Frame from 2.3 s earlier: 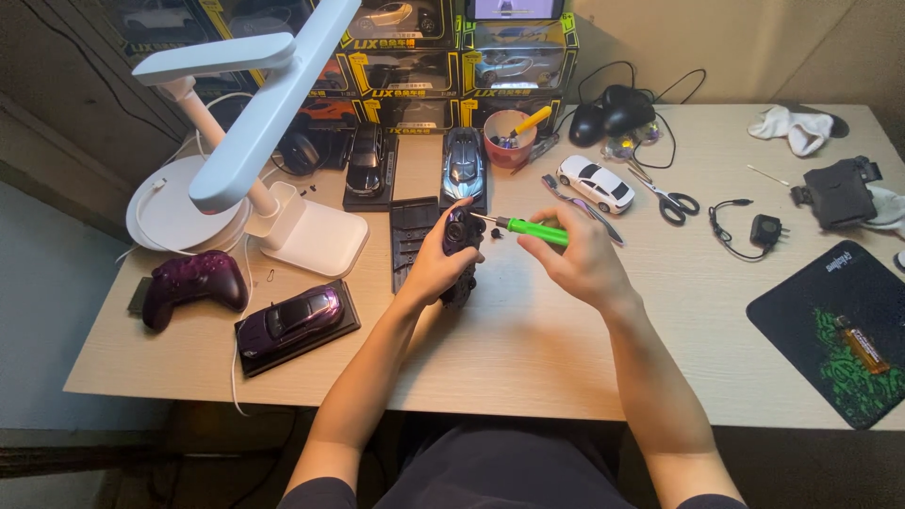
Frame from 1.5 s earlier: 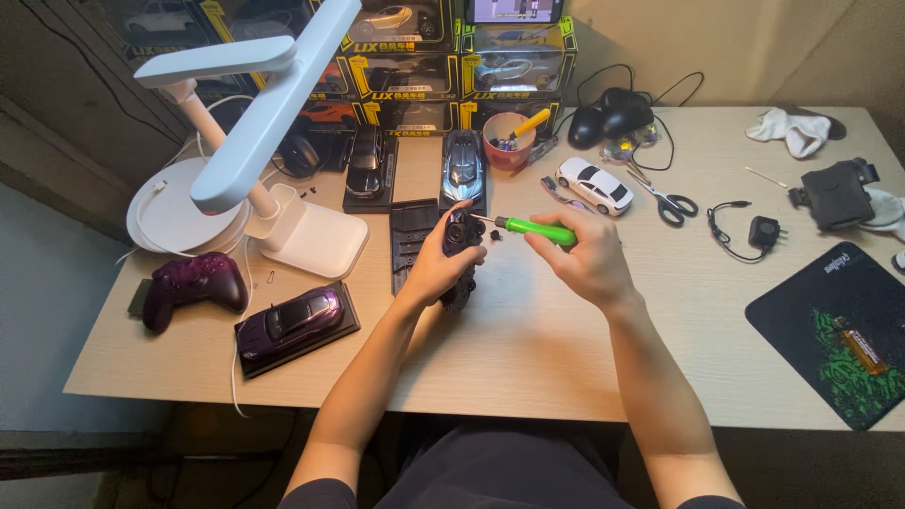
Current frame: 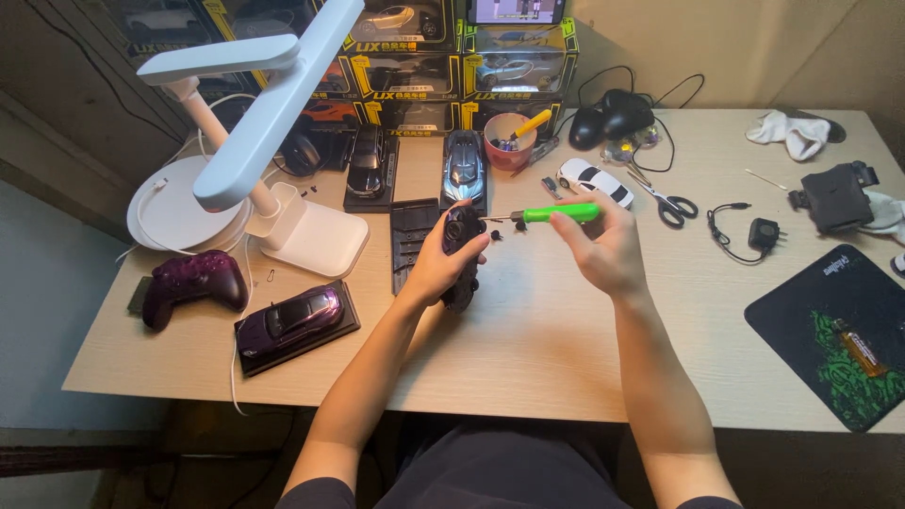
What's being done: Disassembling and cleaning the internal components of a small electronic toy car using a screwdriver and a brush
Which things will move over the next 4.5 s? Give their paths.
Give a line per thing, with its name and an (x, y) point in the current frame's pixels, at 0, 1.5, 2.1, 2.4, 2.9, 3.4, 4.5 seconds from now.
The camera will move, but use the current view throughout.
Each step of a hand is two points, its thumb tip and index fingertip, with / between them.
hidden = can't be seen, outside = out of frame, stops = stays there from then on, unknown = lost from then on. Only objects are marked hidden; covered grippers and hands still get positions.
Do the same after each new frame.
green-handled screwdriver: (546, 213) (540, 260) (543, 267) (542, 262) (554, 253) (608, 214) (675, 235)
blue toy car body shell: (451, 253) (516, 286) (517, 288) (516, 286) (514, 273) (542, 224) (619, 306)
toy car chassis with wiring: (465, 256) hidden hidden hidden (513, 293) stops
left hand: (486, 239)/(470, 201) (536, 313)/(530, 267) (494, 320)/(483, 272) (497, 317)/(485, 272) (495, 302)/(487, 253) (527, 257)/(505, 212) (615, 342)/(589, 302)
right hand: (554, 218)/(559, 211) (547, 308)/(527, 253) (552, 314)/(541, 268) (552, 308)/(541, 266) (555, 294)/(542, 251) (573, 233)/(567, 185) (668, 244)/(659, 241)

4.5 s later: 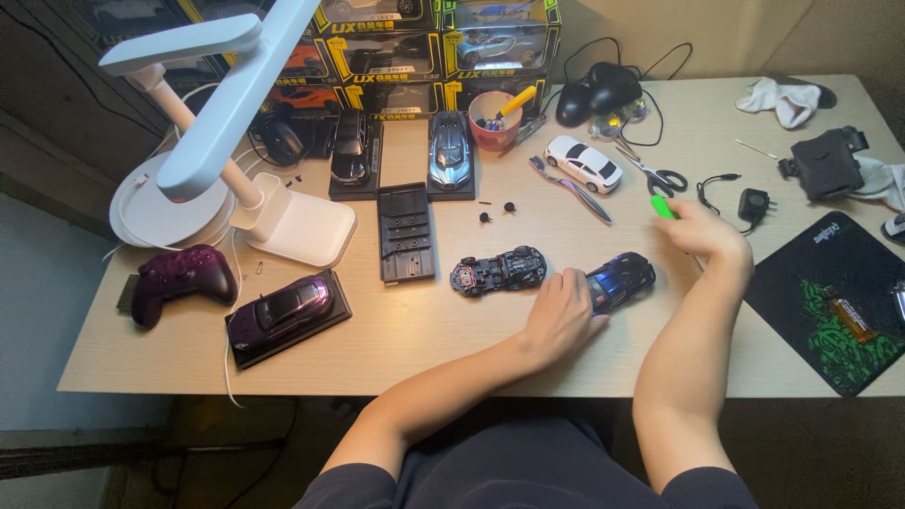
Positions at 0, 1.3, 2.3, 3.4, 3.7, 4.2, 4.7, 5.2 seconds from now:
green-handled screwdriver: (665, 211) (632, 210) (633, 210) (627, 205) (630, 196) (630, 208) stops
left hand: (607, 320)/(580, 282) (497, 287)/(488, 258) (508, 289)/(494, 258) (506, 298)/(483, 270) (504, 297)/(483, 272) (492, 301)/(489, 268) (488, 301)/(495, 264) (476, 300)/(485, 265)
right hand: (658, 221)/(650, 218) (624, 223)/(639, 212) (624, 221)/(639, 211) (618, 217)/(639, 205) (618, 205)/(641, 196) (625, 177)/(641, 170) (523, 304)/(507, 251) (510, 303)/(498, 263)

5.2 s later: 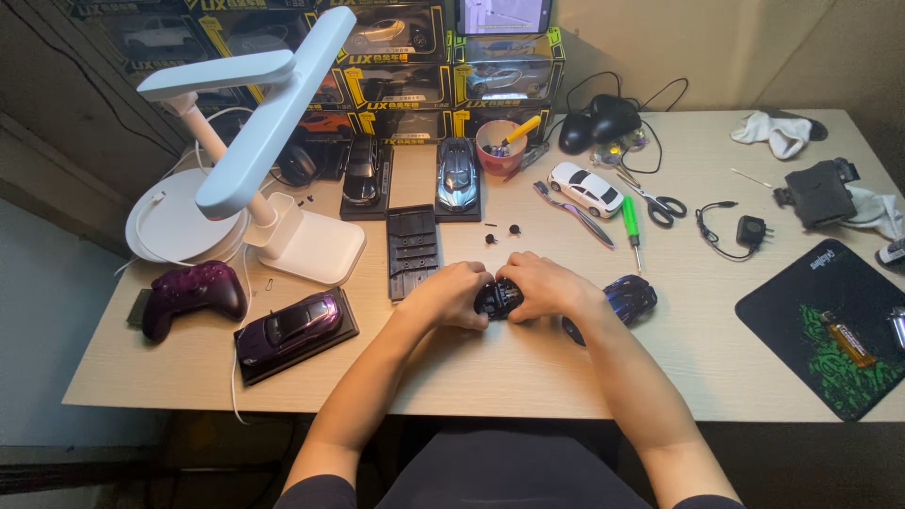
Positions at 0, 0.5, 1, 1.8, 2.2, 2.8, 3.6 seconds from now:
toy car chassis with wiring: (495, 304) (492, 304) (491, 306) (490, 305) (489, 302) (487, 293) (463, 250)
black toy car interior insert: (498, 297) (492, 295) (491, 299) (473, 283) (428, 284) (415, 336) (458, 312)
left hand: (481, 320)/(490, 286) (484, 317)/(488, 289) (483, 323)/(482, 291) (466, 307)/(463, 269) (424, 307)/(414, 275) (399, 357)/(396, 334) (449, 283)/(430, 252)
right hand: (514, 323)/(502, 284) (502, 322)/(499, 288) (507, 324)/(502, 290) (509, 326)/(492, 244) (514, 328)/(496, 247) (516, 311)/(504, 280) (473, 278)/(482, 249)

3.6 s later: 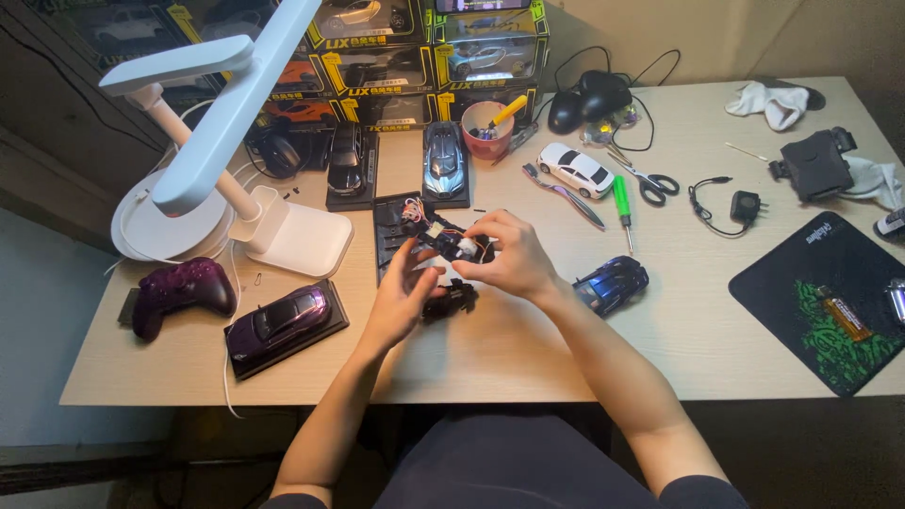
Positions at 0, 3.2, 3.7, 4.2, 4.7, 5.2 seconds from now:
left hand: (434, 272)/(416, 241) (409, 217)/(446, 208) (408, 218)/(443, 208) (409, 216)/(444, 206) stops

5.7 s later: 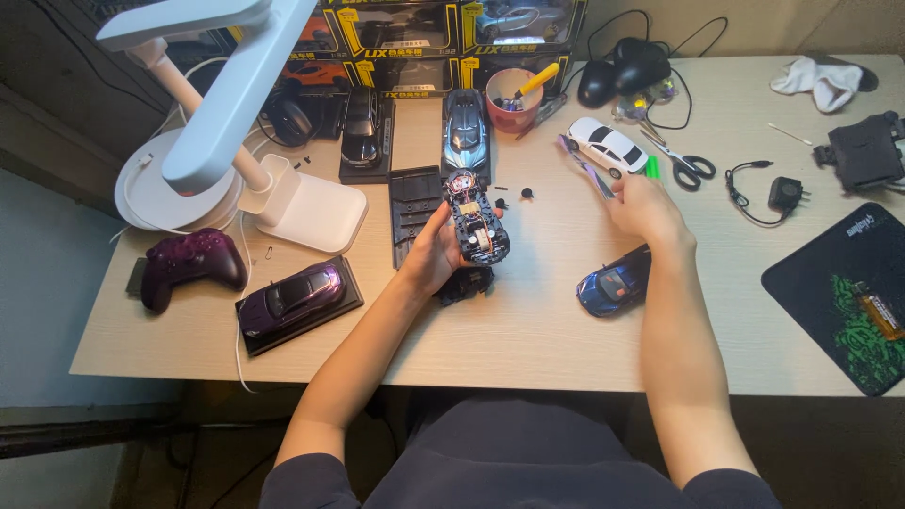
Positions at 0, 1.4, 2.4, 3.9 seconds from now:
purple toothbrush: (595, 175) (619, 150) (579, 182) (547, 219)
left hand: (449, 202)/(477, 193) (451, 200)/(484, 195) (455, 203)/(487, 202) (467, 209)/(481, 211)
right hand: (614, 199)/(612, 192) (621, 167)/(619, 172) (566, 189)/(565, 144) (548, 229)/(519, 213)

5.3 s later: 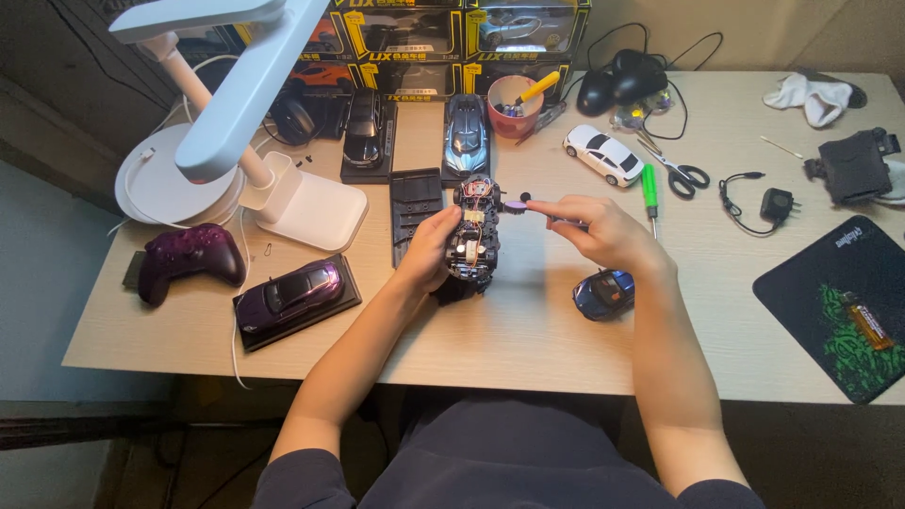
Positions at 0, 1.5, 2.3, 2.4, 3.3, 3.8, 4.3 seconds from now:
purple toothbrush: (550, 213) (542, 225) (543, 222) (539, 235) stops
right hand: (553, 225)/(526, 204) (540, 237)/(513, 219) (540, 233)/(515, 215) (536, 246)/(510, 230) (540, 239)/(512, 223) (541, 235)/(515, 218) (541, 241)/(513, 225)

